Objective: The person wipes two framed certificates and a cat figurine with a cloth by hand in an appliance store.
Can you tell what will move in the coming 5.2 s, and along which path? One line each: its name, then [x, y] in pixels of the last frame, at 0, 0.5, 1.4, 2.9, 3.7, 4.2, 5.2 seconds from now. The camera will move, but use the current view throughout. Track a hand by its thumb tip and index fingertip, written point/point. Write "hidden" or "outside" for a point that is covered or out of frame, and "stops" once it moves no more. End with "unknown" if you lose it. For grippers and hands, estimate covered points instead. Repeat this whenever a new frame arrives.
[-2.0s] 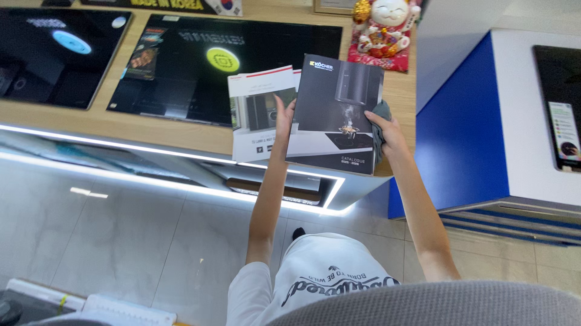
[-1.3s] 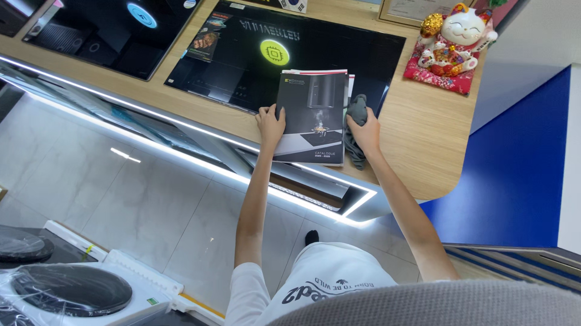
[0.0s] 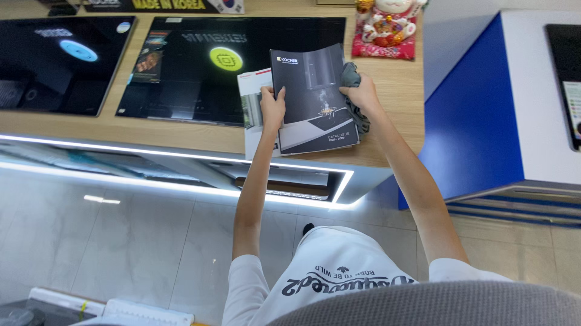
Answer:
dark grey Köcher catalogue: [314, 100] [406, 104] [407, 133] [407, 133] hidden hidden hidden
white appliance brochure with grey title: [257, 110] [257, 110] [287, 110] [377, 96] [394, 95] [387, 103] [387, 103]
white appliance brochure with blue title: hidden [283, 113] [283, 113] [283, 113] [283, 113] [281, 114] [284, 95]
grey cleaning cloth: [353, 92] [426, 103] [322, 100] [415, 104] [420, 104] [371, 96] [323, 98]
left hand: [283, 88]/[275, 92] [353, 94]/[344, 85] [259, 107]/[248, 105] [345, 78]/[334, 82] [364, 91]/[352, 80] [287, 90]/[277, 79] [257, 89]/[252, 89]
right hand: [341, 89]/[349, 79] [415, 100]/[431, 90] [307, 99]/[321, 92] [403, 93]/[414, 87] [406, 111]/[419, 97] [355, 101]/[363, 84] [309, 95]/[323, 83]

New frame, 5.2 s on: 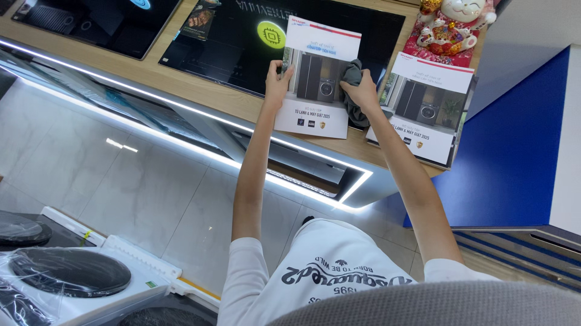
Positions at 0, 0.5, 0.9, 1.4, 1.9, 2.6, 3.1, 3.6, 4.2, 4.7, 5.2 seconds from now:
white appliance brochure with blue title: [318, 78] [392, 74] [428, 101] [428, 101] [445, 93] stops
grey cleaning cloth: [354, 91] [435, 91] [469, 117] [460, 103] [470, 66] [453, 67] [456, 18] [457, 29] [468, 40] [475, 33] [475, 35]
left hand: [292, 68]/[287, 67] [362, 59]/[355, 58] [395, 82]/[389, 82] [396, 92]/[388, 77] [397, 88]/[390, 79] [435, 32]/[420, 7] [435, 38]/[427, 14] [434, 42]/[430, 20] [440, 23]/[432, 8] stops
right hand: [341, 84]/[358, 75] [420, 79]/[439, 73] [456, 106]/[473, 104] [443, 103]/[470, 102] [454, 65]/[483, 51] [444, 66]/[458, 46] [433, 17]/outside [444, 41]/[441, 15] [459, 57]/[468, 34] [464, 42]/[486, 20] [464, 46]/[488, 23]

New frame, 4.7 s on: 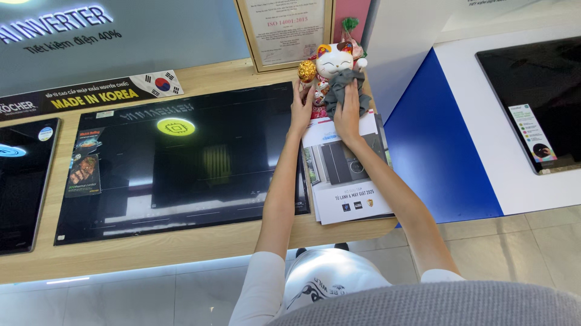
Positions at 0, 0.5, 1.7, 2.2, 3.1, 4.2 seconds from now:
grey cleaning cloth: [346, 92] [346, 94] [349, 102] [336, 106] stops
right hand: [341, 102]/[349, 80] [343, 105]/[352, 83] [338, 118]/[347, 90] [322, 127]/[321, 105] stops

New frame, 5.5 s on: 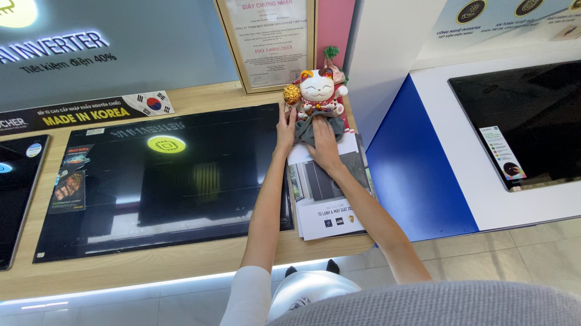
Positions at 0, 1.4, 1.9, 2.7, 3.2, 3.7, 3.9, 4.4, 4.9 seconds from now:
grey cleaning cloth: [320, 129] [336, 117] [318, 120] [330, 119] [321, 119] [320, 118] [320, 119] [321, 121] [330, 122]
right hand: [307, 144]/[317, 116] [324, 128]/[338, 108] [300, 136]/[299, 115] [317, 127]/[326, 109] [298, 130]/[302, 104] [298, 130]/[302, 105] [299, 130]/[301, 104] [300, 131]/[300, 105] [319, 128]/[323, 113]

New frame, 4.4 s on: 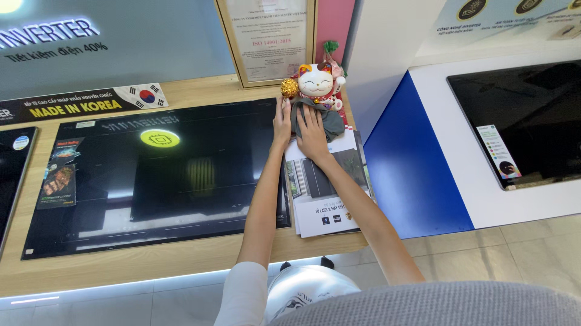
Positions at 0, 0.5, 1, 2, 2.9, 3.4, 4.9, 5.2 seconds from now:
grey cleaning cloth: [318, 120] [326, 120] [326, 111] [324, 118] stops
right hand: [297, 130]/[297, 103] [316, 127]/[319, 112] [314, 124]/[324, 102] [311, 131]/[319, 106] [311, 130]/[320, 103] [308, 135]/[317, 111] [310, 129]/[331, 101] [310, 131]/[324, 103]

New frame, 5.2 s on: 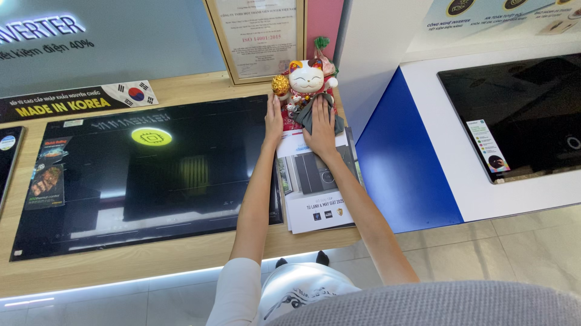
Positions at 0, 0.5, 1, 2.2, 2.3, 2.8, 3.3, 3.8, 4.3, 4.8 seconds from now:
right hand: [304, 129]/[317, 99] [304, 127]/[322, 98] [304, 128]/[315, 99] [311, 123]/[338, 94] [311, 124]/[335, 96] [309, 124]/[332, 97] [311, 125]/[333, 97] [311, 123]/[334, 99] [313, 128]/[329, 104] [314, 123]/[332, 98]

